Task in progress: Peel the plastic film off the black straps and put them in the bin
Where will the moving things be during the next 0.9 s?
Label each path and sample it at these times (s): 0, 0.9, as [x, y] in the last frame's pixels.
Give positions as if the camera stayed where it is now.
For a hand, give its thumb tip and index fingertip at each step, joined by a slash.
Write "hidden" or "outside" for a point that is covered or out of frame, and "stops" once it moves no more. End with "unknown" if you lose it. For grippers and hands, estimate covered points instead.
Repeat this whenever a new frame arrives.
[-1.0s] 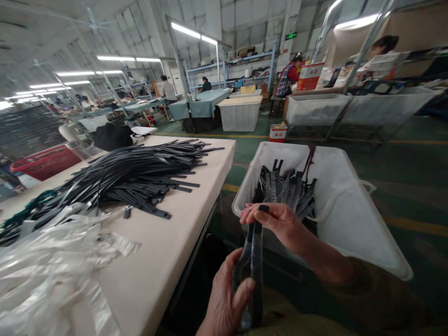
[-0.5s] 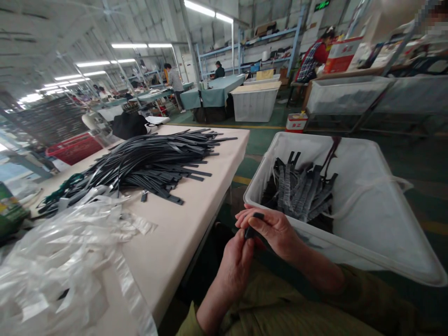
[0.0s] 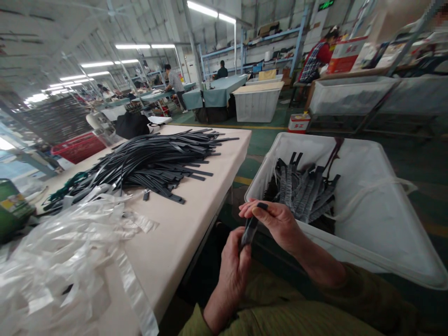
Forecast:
left hand: [246, 242]/[248, 240] [248, 250]/[254, 262]
right hand: [252, 209]/[247, 218] [262, 209]/[255, 216]

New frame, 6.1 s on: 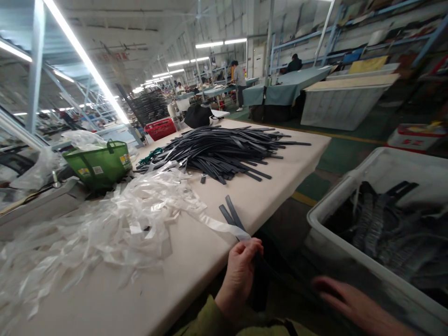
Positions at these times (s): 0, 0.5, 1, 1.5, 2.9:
black strap: [242, 239] [253, 242] [281, 278] [276, 277] [270, 277]
black strap: [246, 238] [260, 237] hidden hidden hidden
clear plastic film sleeve: [218, 226] [228, 238] [222, 236] [219, 241] [215, 243]
left hand: [255, 241]/[257, 244] [263, 260]/[264, 263] [240, 245]/[247, 245] [240, 246]/[248, 245] [235, 247]/[238, 250]

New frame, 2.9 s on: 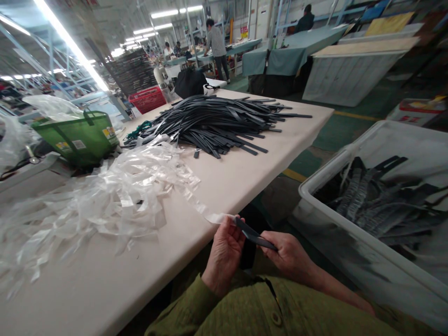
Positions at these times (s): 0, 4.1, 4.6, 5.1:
black strap: [260, 241] [270, 231] [247, 245] [266, 244]
black strap: hidden hidden [319, 265] [300, 218]
clear plastic film sleeve: [209, 214] [248, 209] [252, 250] [261, 264]
left hand: [228, 216]/[231, 219] [287, 243]/[286, 236] [204, 166]/[207, 163] [268, 232]/[272, 233]
right hand: [259, 241]/[268, 254] [308, 272]/[292, 259] [298, 257]/[291, 264] [295, 201]/[282, 207]

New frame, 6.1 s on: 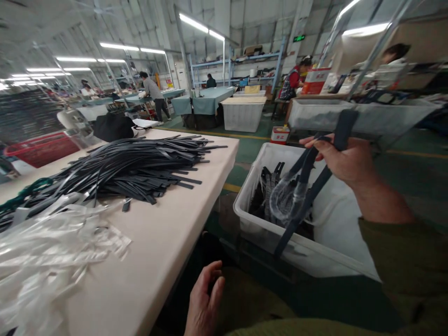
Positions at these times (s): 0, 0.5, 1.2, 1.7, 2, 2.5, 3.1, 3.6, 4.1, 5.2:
black strap: [287, 210] [277, 202] [269, 202] hidden hidden hidden hidden hidden hidden hidden
black strap: [318, 185] [306, 250] [302, 272] [260, 254] [233, 243] [185, 282] [171, 312] [178, 292] [182, 293] [210, 301]
clear plastic film sleeve: [286, 211] [277, 204] [269, 203] hidden hidden hidden hidden hidden hidden hidden
clear plastic film sleeve: hidden hidden hidden hidden hidden [111, 294] [98, 305] [111, 292] [113, 294] [125, 301]
right hand: [307, 142]/[300, 146] [275, 192]/[276, 190] [267, 202]/[268, 202] unknown

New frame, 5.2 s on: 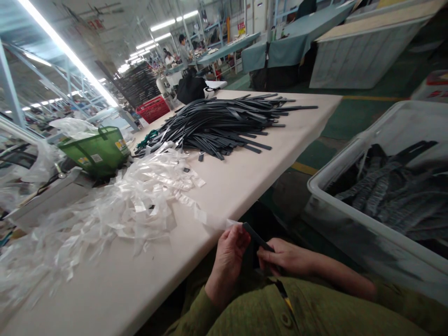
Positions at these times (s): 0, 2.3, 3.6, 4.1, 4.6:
black strap: [270, 252] [295, 235] [290, 229] [279, 228] [244, 262]
clear plastic film sleeve: [206, 218] [254, 203] [254, 206] [270, 219] [246, 264]
left hand: [238, 226]/[240, 229] [329, 257]/[327, 256] [327, 249]/[326, 250] [276, 214]/[279, 210] [232, 183]/[236, 187]

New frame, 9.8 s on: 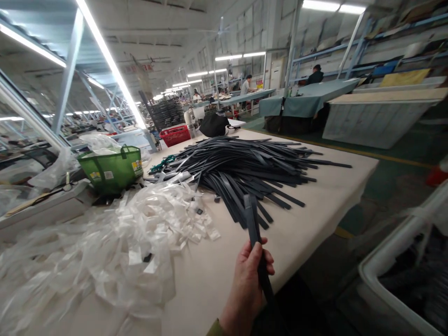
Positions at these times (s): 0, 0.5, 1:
pair of black straps: [259, 259] [316, 328] [314, 321]
left hand: [260, 241]/[264, 242] outside [245, 284]/[249, 284]

